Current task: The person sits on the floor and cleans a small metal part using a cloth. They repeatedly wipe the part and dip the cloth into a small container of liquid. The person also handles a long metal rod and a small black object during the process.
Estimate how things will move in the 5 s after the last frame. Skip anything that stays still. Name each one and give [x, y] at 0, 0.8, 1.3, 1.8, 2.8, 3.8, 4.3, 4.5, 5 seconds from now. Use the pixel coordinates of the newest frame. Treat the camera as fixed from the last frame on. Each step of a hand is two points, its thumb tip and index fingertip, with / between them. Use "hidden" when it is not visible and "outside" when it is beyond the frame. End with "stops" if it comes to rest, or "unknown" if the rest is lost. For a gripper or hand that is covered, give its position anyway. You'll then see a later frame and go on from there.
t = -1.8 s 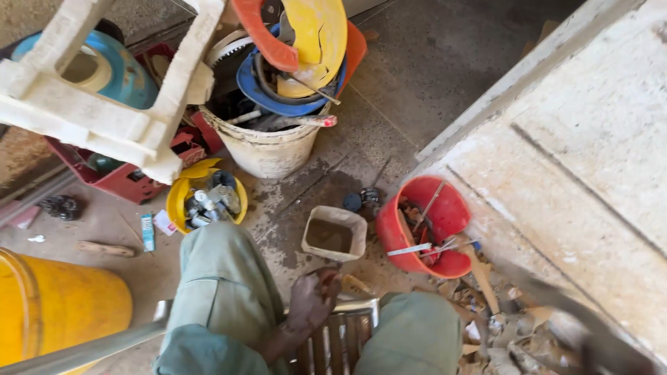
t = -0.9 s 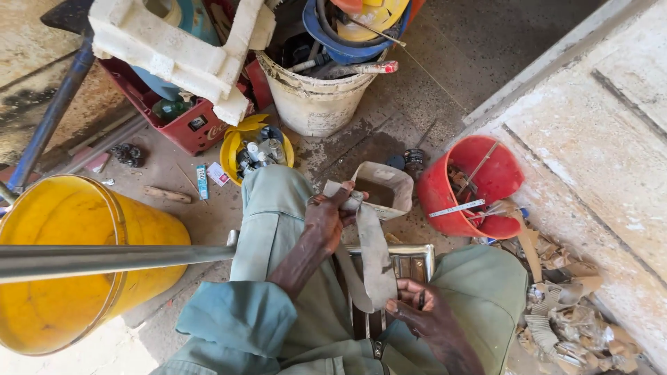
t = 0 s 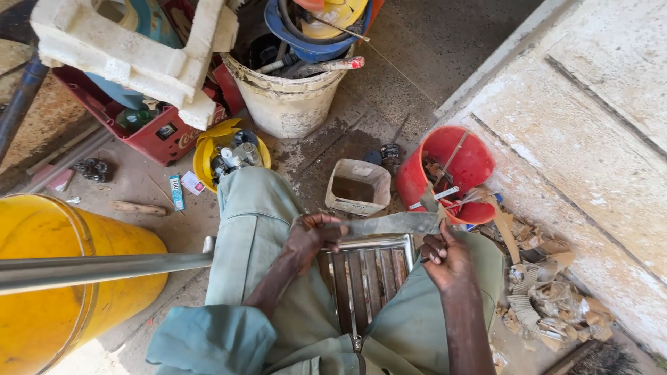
grey cloth strip: [394, 223] [368, 255] [349, 256] [340, 249] [341, 263] [342, 276] stops
small flat metal blade: hidden hidden hidden hidden [364, 194] [358, 200] [352, 200] [348, 205] [350, 207]
left hand: [346, 230]/[342, 223] [329, 200]/[321, 208] [327, 195]/[333, 191] [336, 194]/[342, 189] [352, 197]/[356, 189] [349, 200]/[351, 196] stops
right hand: [445, 217]/[445, 238] [400, 265]/[393, 276] [377, 286]/[366, 290] [355, 296]/[369, 315] [369, 209]/[365, 192] [364, 214]/[365, 209] [358, 211]/[357, 205] stops

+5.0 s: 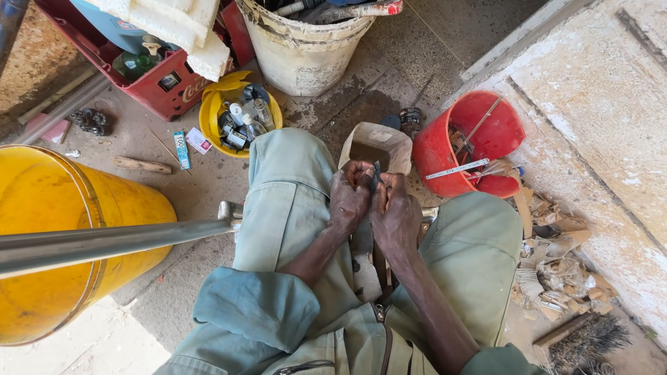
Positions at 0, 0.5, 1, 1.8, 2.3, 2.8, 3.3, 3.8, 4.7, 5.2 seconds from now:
small flat metal blade: [376, 175] [384, 175] [381, 173] [377, 174] [379, 180] [381, 182] [382, 171] [381, 179] [382, 188] [383, 171]
right hand: [382, 183]/[380, 175] [390, 186]/[388, 176] [389, 185]/[386, 178] [385, 185]/[383, 176] [387, 192]/[383, 184] [386, 193]/[387, 185] [387, 184]/[385, 176] [383, 193]/[381, 185] [381, 198]/[381, 189] [384, 185]/[384, 178]

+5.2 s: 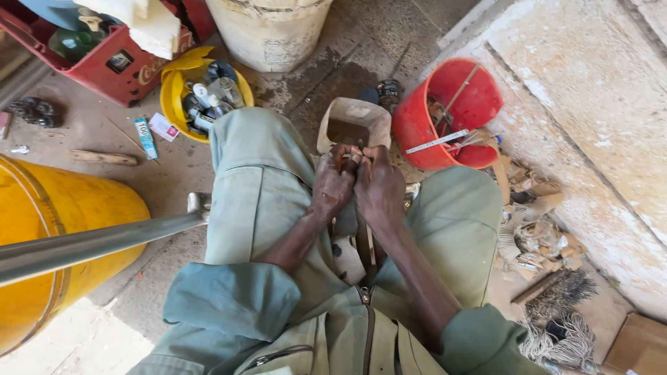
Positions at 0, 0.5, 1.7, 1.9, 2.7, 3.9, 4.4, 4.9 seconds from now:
small flat metal blade: [361, 149] [399, 157] [377, 159] [382, 156] [368, 165] [363, 153] [361, 153] [368, 166]
left hand: [353, 151]/[359, 150] [352, 150]/[356, 146] [356, 158]/[359, 155] [358, 163]/[364, 156] [358, 160]/[361, 156] [359, 160]/[364, 157] [356, 159]/[360, 156] [362, 169]/[367, 165]
right hand: [362, 163]/[361, 156] [401, 177]/[398, 155] [371, 165]/[368, 168] [375, 165]/[371, 167] [379, 173]/[375, 161] [368, 164]/[368, 156] [366, 165]/[366, 156] [376, 175]/[375, 166]

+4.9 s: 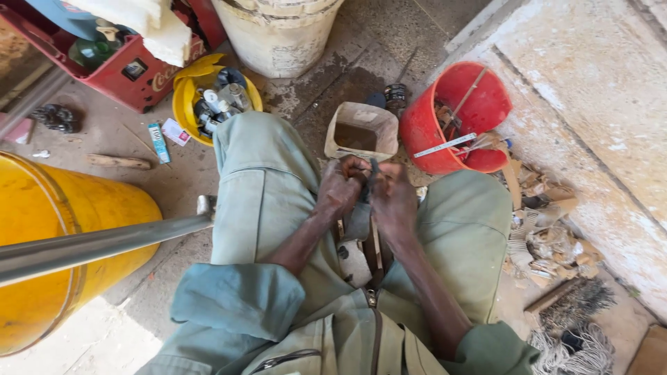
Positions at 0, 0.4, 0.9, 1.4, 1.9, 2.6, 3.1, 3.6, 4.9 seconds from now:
grey cloth strip: [356, 224] [348, 224] [351, 240] [352, 242] [351, 243] [352, 241] [353, 243] [355, 246] [353, 239]
small flat metal blade: [374, 169] [375, 207] [377, 259] [375, 186] [366, 192] stops
left hand: [369, 172]/[374, 168] [344, 156]/[348, 152] [361, 190]/[368, 187] [360, 192]/[359, 193] stops
right hand: [383, 177]/[382, 168] [373, 219]/[362, 221] [382, 272]/[378, 282] [384, 198]/[381, 191] [373, 205]/[370, 192] [372, 201]/[366, 191] [370, 202]/[365, 192] [370, 198]/[364, 189] [369, 203]/[364, 194]

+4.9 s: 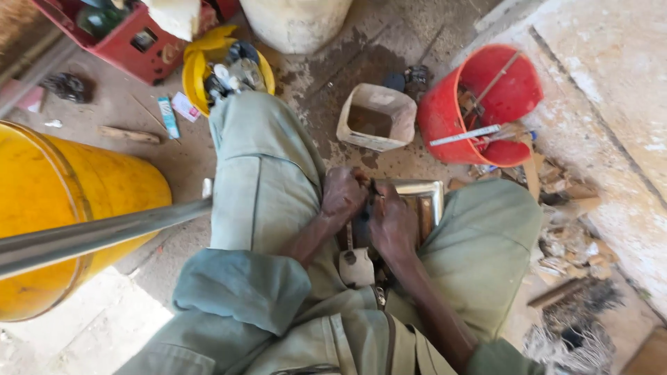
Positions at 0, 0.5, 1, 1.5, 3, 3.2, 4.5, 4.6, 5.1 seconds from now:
grey cloth strip: [359, 235] [358, 240] [361, 243] [357, 244] [360, 230] [362, 230] [392, 123] [390, 112] [365, 98]
small flat metal blade: [372, 187] [370, 183] [376, 194] hidden [412, 203] [393, 209] [401, 221] [401, 221] hidden
left hand: [364, 187]/[369, 183] [363, 192]/[369, 186] [368, 188]/[371, 181] [363, 188]/[368, 183] [373, 182]/[376, 176] [375, 180]/[381, 174] [406, 104]/[401, 115] [400, 104]/[395, 112] [362, 110]/[364, 118]
right hand: [377, 201]/[372, 190] [377, 195]/[370, 189] [381, 201]/[375, 192] [376, 196]/[371, 187] [417, 223]/[415, 206] [405, 224]/[403, 216] [410, 102]/[396, 105] [399, 89]/[393, 107] [362, 140]/[363, 144]

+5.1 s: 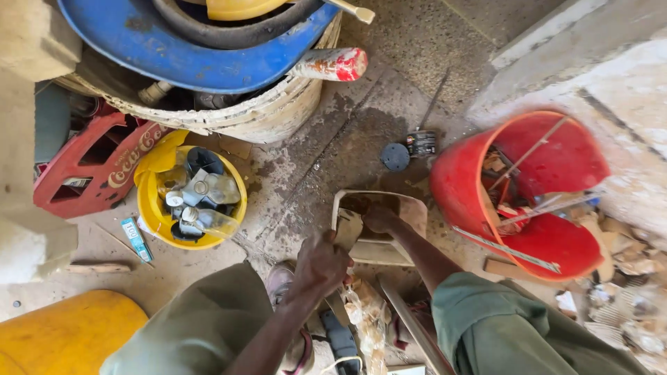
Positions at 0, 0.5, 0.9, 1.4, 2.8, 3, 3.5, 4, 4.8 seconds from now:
grey cloth strip: [347, 229] [342, 211] [370, 211] [350, 226] [349, 236] [370, 275] [372, 296] [368, 264] [356, 268]
left hand: [343, 253]/[350, 255] [330, 235]/[329, 222] [351, 237]/[359, 238] [372, 237]/[378, 240] [373, 230]/[384, 235] [374, 232]/[395, 246] [366, 218]/[377, 229] [361, 225]/[363, 222] [341, 213]/[363, 220]
right hand: [366, 213]/[368, 214] [357, 199]/[357, 213] [383, 233]/[380, 240] [377, 272]/[371, 266] [354, 291]/[349, 260] [351, 239]/[355, 236] [356, 262]/[342, 264] [392, 224]/[387, 233] [352, 242]/[340, 244]

